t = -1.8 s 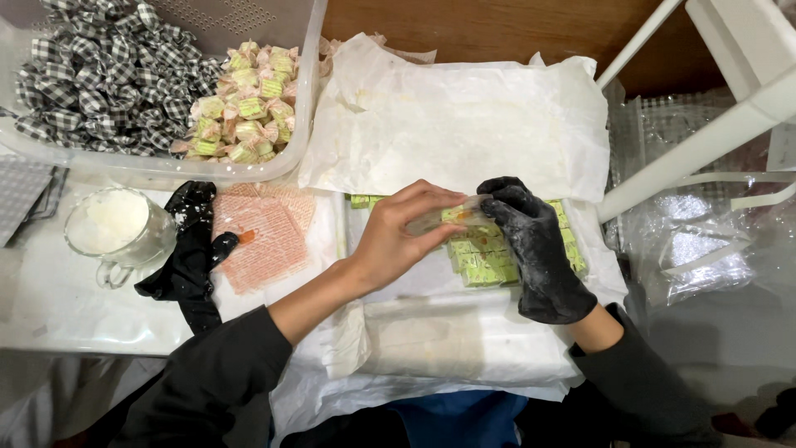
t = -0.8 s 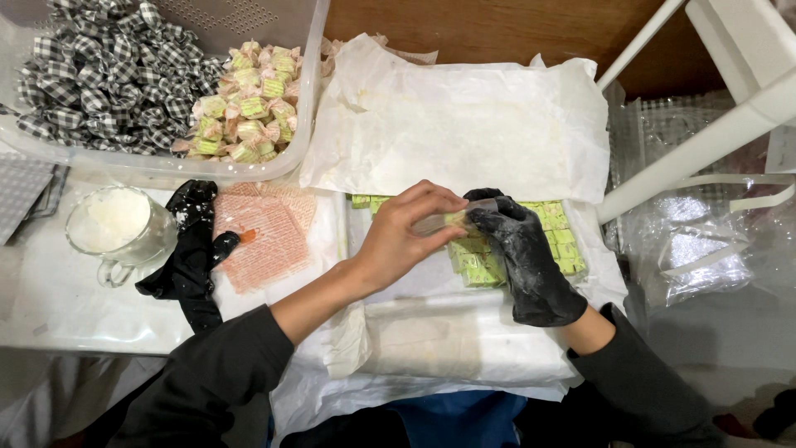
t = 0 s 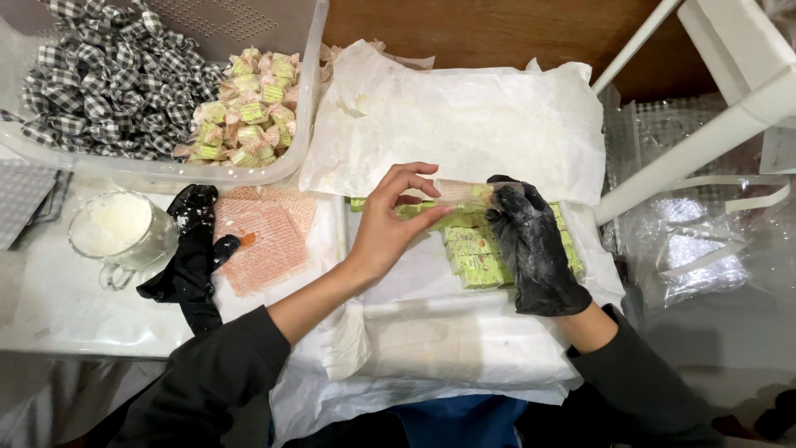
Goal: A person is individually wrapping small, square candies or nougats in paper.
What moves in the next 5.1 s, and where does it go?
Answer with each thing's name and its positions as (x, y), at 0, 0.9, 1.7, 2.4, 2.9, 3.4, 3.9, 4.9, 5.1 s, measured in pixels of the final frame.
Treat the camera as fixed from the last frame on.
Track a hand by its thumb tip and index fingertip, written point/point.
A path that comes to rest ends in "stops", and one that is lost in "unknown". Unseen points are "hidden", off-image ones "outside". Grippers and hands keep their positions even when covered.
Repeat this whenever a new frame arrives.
green nougat piece in translucent wrapper: (470, 195) (459, 204) (457, 198) (463, 201) (459, 204) (454, 199) (453, 203) (455, 217) (452, 214)
left hand: (452, 209)/(434, 197) (449, 202)/(444, 216) (447, 205)/(439, 213) (453, 207)/(432, 222) (453, 206)/(435, 221) (443, 200)/(430, 218) (442, 201)/(427, 223) (453, 231)/(453, 212) (451, 228)/(451, 211)
right hand: (504, 190)/(506, 186) (493, 193)/(493, 190) (471, 196)/(476, 187) (485, 199)/(484, 191) (485, 200)/(485, 196) (491, 192)/(489, 178) (465, 200)/(472, 195) (483, 188)/(472, 187) (452, 210)/(459, 200)

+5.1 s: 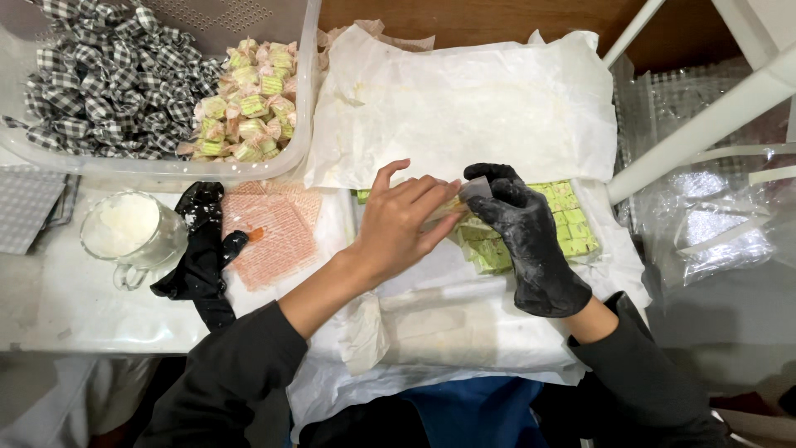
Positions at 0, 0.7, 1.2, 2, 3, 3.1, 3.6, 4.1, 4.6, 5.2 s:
green nougat piece in translucent wrapper: (458, 199) (456, 204) (461, 197) (458, 192) (452, 187) (453, 191) (447, 184) (452, 192) (454, 201) (452, 193)
left hand: (457, 214)/(457, 196) (469, 220)/(460, 203) (464, 209)/(449, 206) (458, 196)/(456, 188) (452, 190)/(457, 179) (456, 192)/(460, 181) (451, 184)/(452, 174) (453, 190)/(442, 184) (455, 194)/(443, 192) (452, 187)/(445, 177)
right hand: (458, 195)/(465, 184) (462, 196)/(469, 188) (467, 188)/(471, 187) (483, 183)/(494, 166) (487, 173)/(492, 141) (473, 193)/(472, 161) (510, 164)/(520, 165) (453, 212)/(465, 165) (461, 187)/(460, 172) (461, 180)/(463, 166)

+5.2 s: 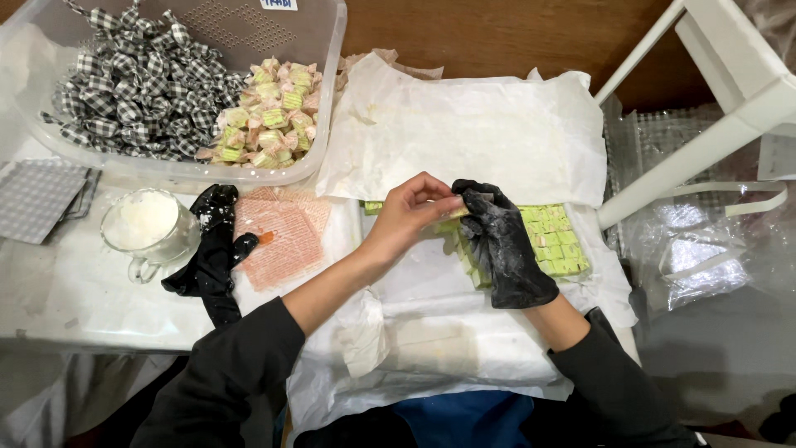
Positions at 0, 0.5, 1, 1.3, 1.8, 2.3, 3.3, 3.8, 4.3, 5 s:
green nougat piece in translucent wrapper: (456, 209) (456, 209) (459, 208) (462, 200) (456, 213) (458, 219) (457, 222) (460, 214) (457, 226) (460, 218)
left hand: (458, 203)/(451, 194) (458, 211)/(453, 202) (461, 221)/(457, 215) (462, 212)/(454, 206) (450, 209)/(449, 206) (453, 214)/(450, 213) (452, 211)/(450, 213) (458, 211)/(455, 206) (448, 220)/(453, 218) (455, 211)/(458, 214)
right hand: (466, 198)/(468, 185) (466, 190)/(467, 182) (471, 184)/(468, 173) (498, 173)/(481, 166) (441, 214)/(445, 179) (444, 222)/(453, 187) (470, 206)/(471, 200) (489, 179)/(468, 192) (452, 230)/(460, 200) (473, 197)/(465, 194)

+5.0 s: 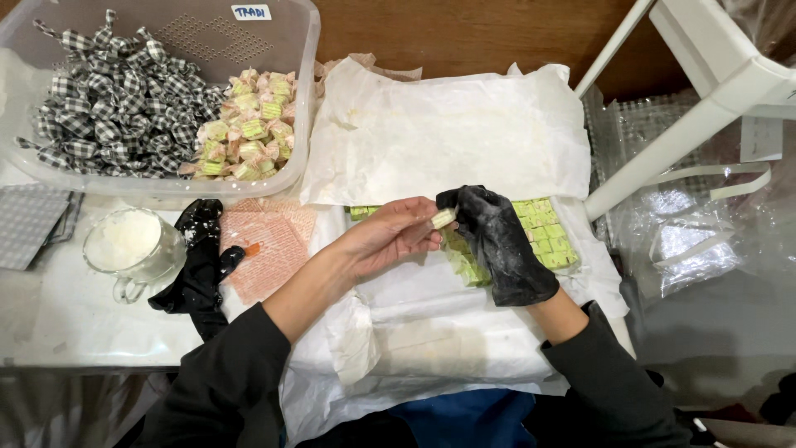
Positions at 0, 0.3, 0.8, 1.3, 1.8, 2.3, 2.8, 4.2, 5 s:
green nougat piece in translucent wrapper: (443, 218) (432, 196) (434, 215) (438, 203) (439, 202) (440, 210) (445, 212) (436, 221) (437, 213)
left hand: (437, 211)/(439, 214) (431, 203)/(429, 194) (427, 208)/(432, 208) (439, 207)/(434, 197) (443, 217)/(438, 204) (443, 226)/(439, 219) (445, 228)/(444, 231) (437, 224)/(439, 223) (440, 227)/(437, 213)
right hand: (454, 196)/(447, 193) (453, 192)/(445, 174) (439, 209)/(446, 188) (456, 192)/(455, 176) (456, 195)/(453, 205) (455, 199)/(451, 214) (453, 189)/(463, 229) (450, 211)/(450, 221) (446, 223)/(442, 201)

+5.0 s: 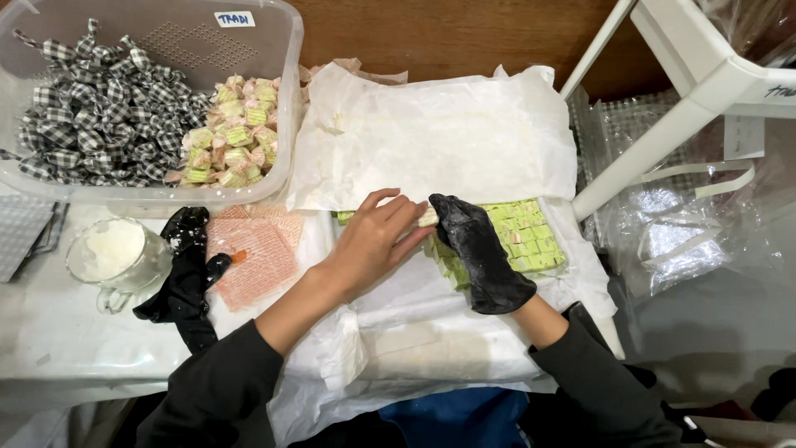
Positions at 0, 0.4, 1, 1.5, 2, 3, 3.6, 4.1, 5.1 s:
left hand: (429, 229)/(425, 215) (432, 224)/(423, 206) (430, 221)/(415, 208) (428, 223)/(417, 208) (431, 226)/(420, 216) (425, 212)/(438, 234) (426, 228)/(435, 234) (432, 229)/(438, 233) (426, 233)/(424, 212)
right hand: (437, 224)/(433, 203) (472, 181)/(441, 187) (436, 199)/(436, 188) (444, 206)/(445, 199) (444, 202)/(446, 194) (437, 203)/(440, 202) (440, 222)/(439, 210) (430, 220)/(436, 215) (435, 196)/(431, 214)

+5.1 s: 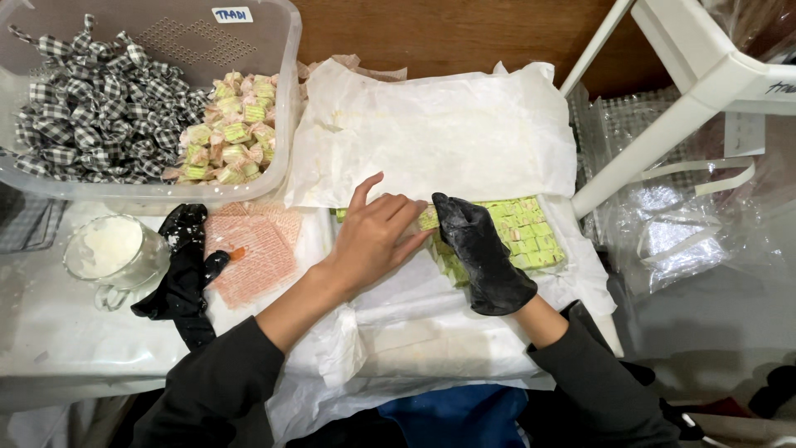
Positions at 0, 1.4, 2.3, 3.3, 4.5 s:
green nougat piece in translucent wrapper: (427, 217) (421, 209) (429, 194) (430, 197) (420, 190)
left hand: (427, 231)/(424, 210) (424, 224)/(420, 201) (428, 214)/(422, 178) (421, 214)/(432, 201) (420, 208)/(420, 197)
right hand: (436, 194)/(432, 212) (470, 178)/(453, 193) (430, 208)/(451, 177) (417, 215)/(435, 185) (443, 201)/(459, 180)

